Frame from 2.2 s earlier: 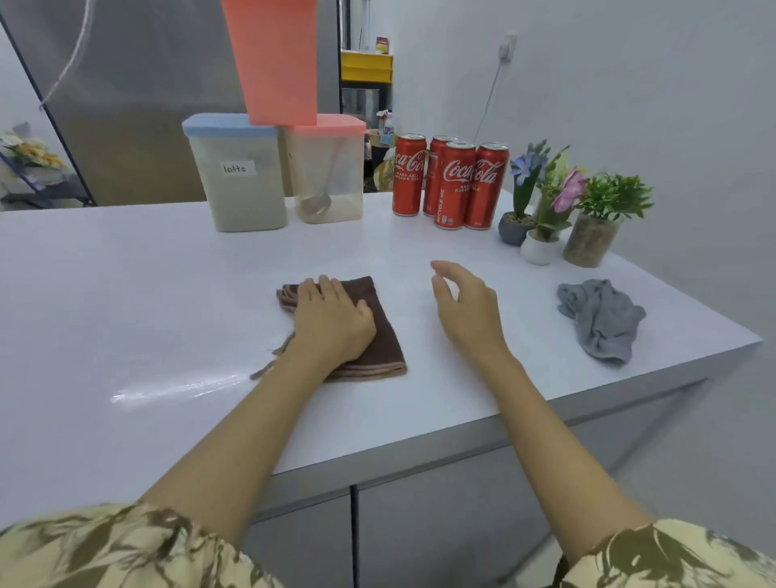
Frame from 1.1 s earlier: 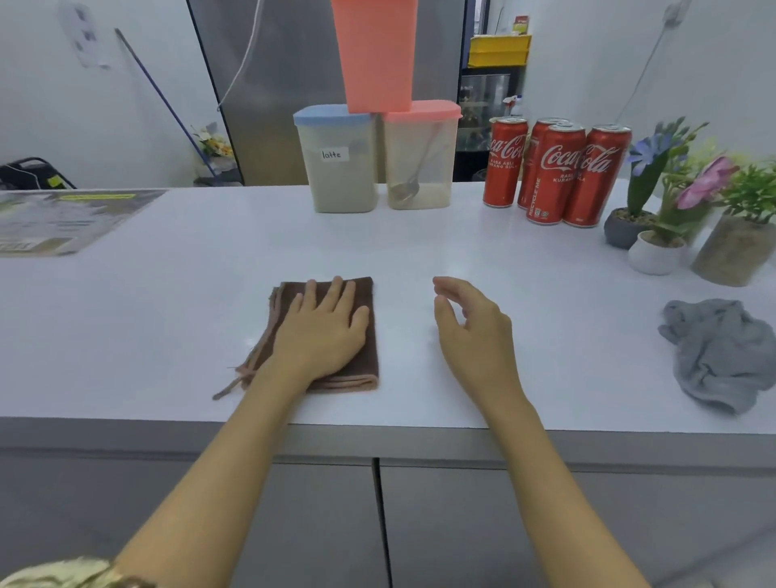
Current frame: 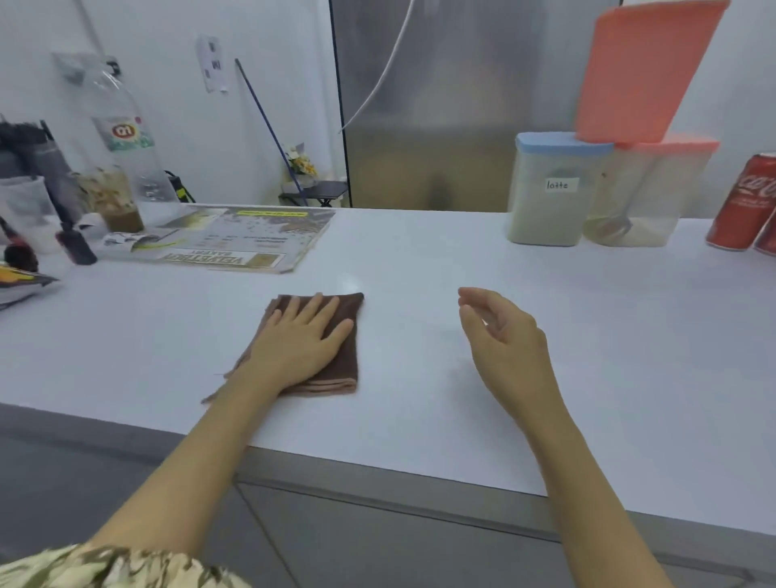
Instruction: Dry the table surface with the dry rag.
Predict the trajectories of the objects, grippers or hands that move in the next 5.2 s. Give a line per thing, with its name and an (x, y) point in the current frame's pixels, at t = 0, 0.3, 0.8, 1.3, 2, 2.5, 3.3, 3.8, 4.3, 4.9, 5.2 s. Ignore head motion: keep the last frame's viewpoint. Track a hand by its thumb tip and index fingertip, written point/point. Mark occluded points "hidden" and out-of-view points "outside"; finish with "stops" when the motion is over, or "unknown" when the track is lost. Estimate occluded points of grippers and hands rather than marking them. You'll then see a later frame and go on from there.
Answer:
brown folded rag: (306, 344) (313, 384) (263, 314) (197, 349) (209, 328) (205, 320) (340, 328) (358, 255) (366, 227) (393, 273) (395, 300)
left hand: (347, 321)/(337, 293) (363, 361)/(359, 320) (309, 294)/(302, 271) (240, 325)/(236, 294) (219, 300)/(239, 286) (230, 298)/(238, 274) (372, 306)/(371, 280) (379, 237)/(377, 224) (385, 212)/(382, 203) (418, 257)/(411, 241) (400, 284)/(394, 262)
right hand: (467, 305)/(455, 285) (381, 304)/(373, 288) (373, 310)/(366, 292) (299, 265)/(292, 249) (279, 268)/(276, 256) (290, 281)/(292, 272) (419, 253)/(417, 244) (396, 241)/(408, 230) (414, 225)/(426, 211) (432, 237)/(438, 227) (417, 251)/(427, 239)

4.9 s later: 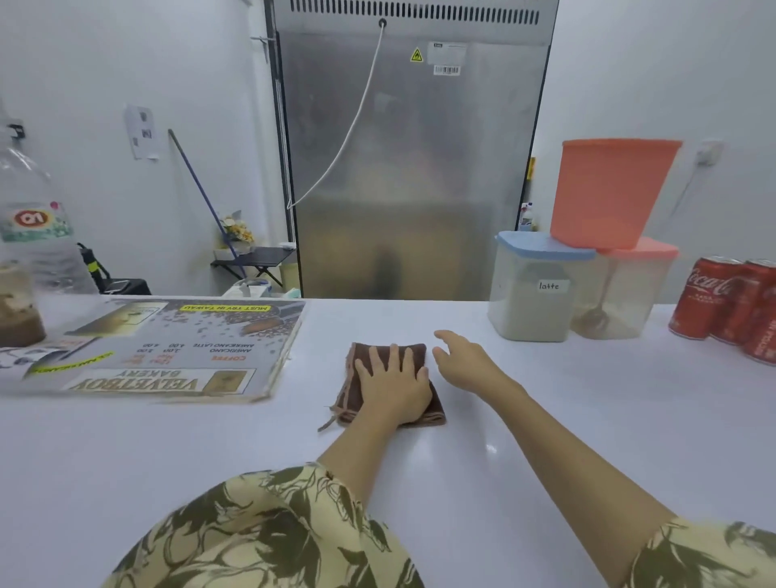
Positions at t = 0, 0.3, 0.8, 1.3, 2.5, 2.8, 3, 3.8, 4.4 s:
brown folded rag: (389, 386) (404, 427) (397, 430) (578, 432) (440, 324) (412, 336) (397, 355) (400, 471) (507, 453)
left hand: (419, 367)/(404, 345) (411, 410)/(394, 377) (329, 378)/(318, 358) (390, 370)/(390, 361) (359, 311)/(357, 302) (338, 312)/(338, 300) (317, 322)/(320, 313) (286, 377)/(299, 360) (438, 383)/(433, 367)
right hand: (436, 346)/(436, 330) (426, 367)/(430, 348) (329, 418)/(340, 378) (541, 396)/(535, 372) (421, 298)/(421, 290) (386, 315)/(381, 303) (363, 335)/(358, 320) (357, 445)/(354, 404) (481, 425)/(470, 389)

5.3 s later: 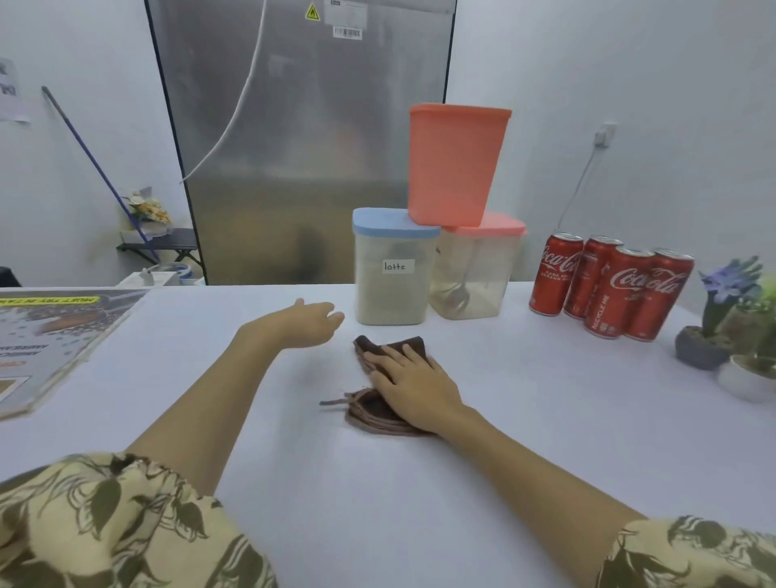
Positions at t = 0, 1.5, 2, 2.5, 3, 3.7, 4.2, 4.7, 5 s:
brown folded rag: (394, 388) outside outside (326, 573) (341, 512) (268, 566) (577, 526) (639, 497) (638, 497)
left hand: (337, 313)/(331, 304) (220, 471)/(238, 445) (321, 501)/(285, 489) (239, 462)/(272, 401) (388, 502)/(360, 437) (350, 545)/(312, 459) (660, 499)/(583, 434) (637, 461)/(588, 415) (513, 404)/(494, 377)
right hand: (375, 368)/(365, 348) (301, 544)/(319, 467) (352, 507)/(371, 496) (405, 455)/(422, 427) (432, 501)/(444, 461) (509, 518)/(515, 476) (740, 462)/(730, 439) (750, 470)/(739, 445) (583, 471)/(568, 420)

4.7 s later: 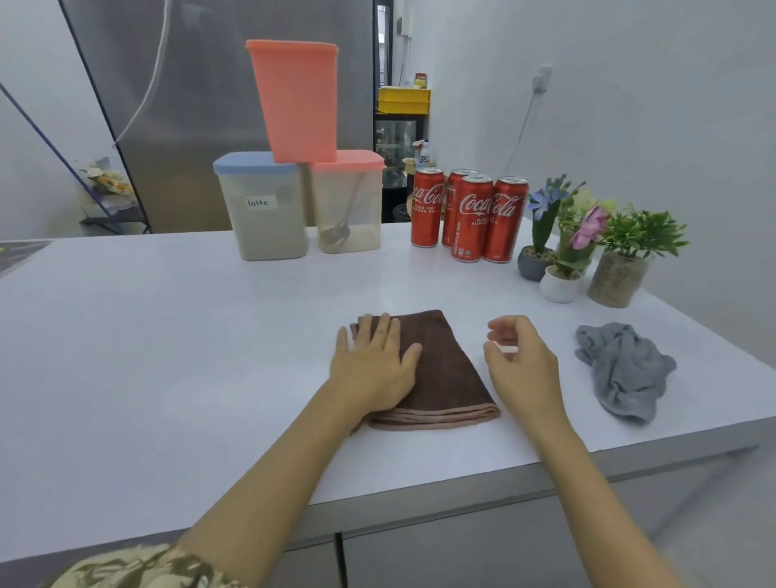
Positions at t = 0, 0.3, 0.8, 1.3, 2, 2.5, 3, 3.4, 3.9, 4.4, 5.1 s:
brown folded rag: (422, 371) (417, 369) (446, 428) (479, 368) (490, 311) (438, 306) (410, 271) (412, 271) (392, 290) (337, 322) (348, 293)
left hand: (414, 341)/(398, 313) (312, 300)/(317, 286) (369, 305)/(383, 294) (433, 300)/(424, 298) (374, 270)/(388, 248) (364, 255)/(367, 249) (358, 238)/(353, 251) (352, 239)/(351, 252) (318, 239)/(315, 255) (296, 239)/(297, 239) (296, 237)/(299, 240)
right hand: (491, 339)/(488, 321) (365, 349)/(380, 318) (407, 397)/(413, 349) (447, 338)/(450, 310) (469, 285)/(488, 273) (401, 284)/(395, 267) (382, 246)/(381, 242) (380, 247)/(385, 243) (357, 269)/(358, 256) (299, 306)/(292, 289) (313, 267)/(329, 253)

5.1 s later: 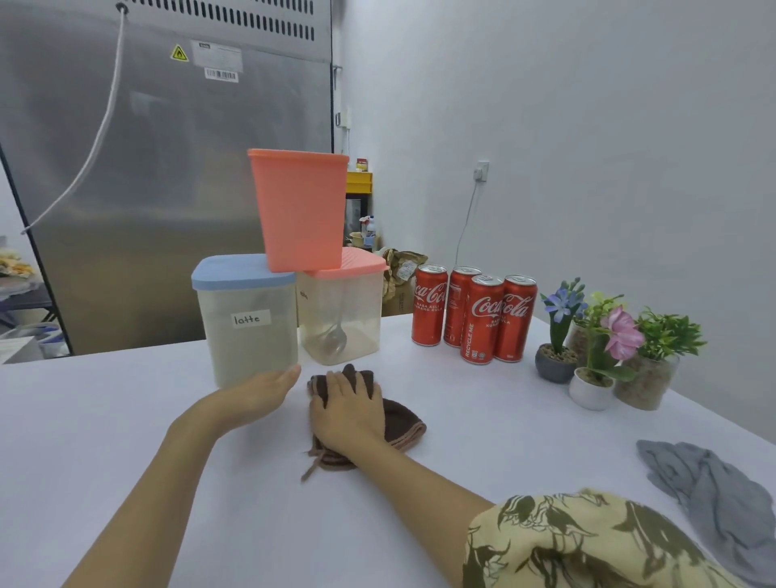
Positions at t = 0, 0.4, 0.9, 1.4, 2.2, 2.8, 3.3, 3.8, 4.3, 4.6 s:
brown folded rag: (359, 419) (347, 425) (300, 448) (266, 492) (198, 511) (252, 450) (284, 505) (401, 526) (524, 520) (603, 479)
crumpled gray rag: (718, 497) (718, 497) (718, 497) (718, 497) (718, 497) (718, 497) (718, 497) (678, 488) (767, 462) outside
left hand: (301, 362)/(296, 360) (255, 370)/(253, 370) (226, 366)/(216, 375) (152, 395)/(146, 398) (184, 459)/(194, 446) (285, 434)/(277, 401) (341, 471)/(310, 429) (450, 481)/(438, 436) (572, 483)/(538, 436) (657, 449)/(613, 412)
right hand: (317, 393)/(330, 369) (300, 404)/(299, 383) (248, 428)/(246, 403) (210, 479)/(201, 443) (216, 529)/(213, 477) (397, 437)/(388, 464) (480, 437)/(463, 451) (651, 481)/(658, 438) (748, 443)/(757, 426) outside

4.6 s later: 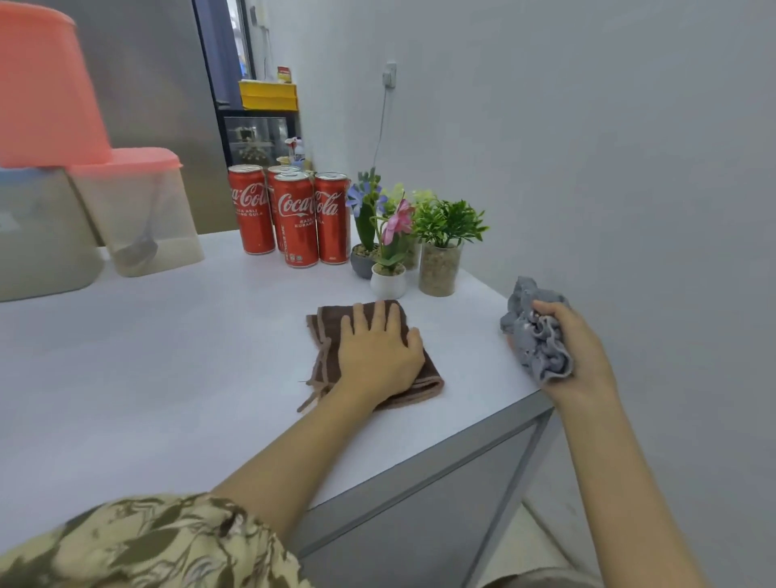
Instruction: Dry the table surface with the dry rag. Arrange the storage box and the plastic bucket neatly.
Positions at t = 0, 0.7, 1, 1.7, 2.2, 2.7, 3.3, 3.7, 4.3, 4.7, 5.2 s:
brown folded rag: (373, 356) (477, 347) (485, 360) (357, 370) (359, 364) stops
crumpled gray rag: (536, 331) (610, 336) (587, 322) (443, 348) (439, 332) stops
coral plastic container: (44, 85) (44, 85) (44, 85) (44, 85) (44, 85) (44, 85) (44, 85) (44, 85) (3, 88) (80, 108) (142, 256)
left hand: (411, 325)/(393, 297) (513, 322)/(495, 297) (532, 347)/(536, 321) (381, 337)/(359, 310) (326, 319)/(294, 309) (31, 271)/(1, 252) outside (2, 202)/outside outside (39, 149)/outside (93, 292)/(4, 207)
right hand: (524, 304)/(526, 297) (602, 311)/(615, 301) (578, 303)/(592, 294) (421, 345)/(417, 313) (373, 294)/(388, 251) (41, 212)/(78, 176) outside/(78, 59) outside/(108, 76) outside/(44, 50) (18, 109)/(99, 56) (109, 272)/(177, 195)

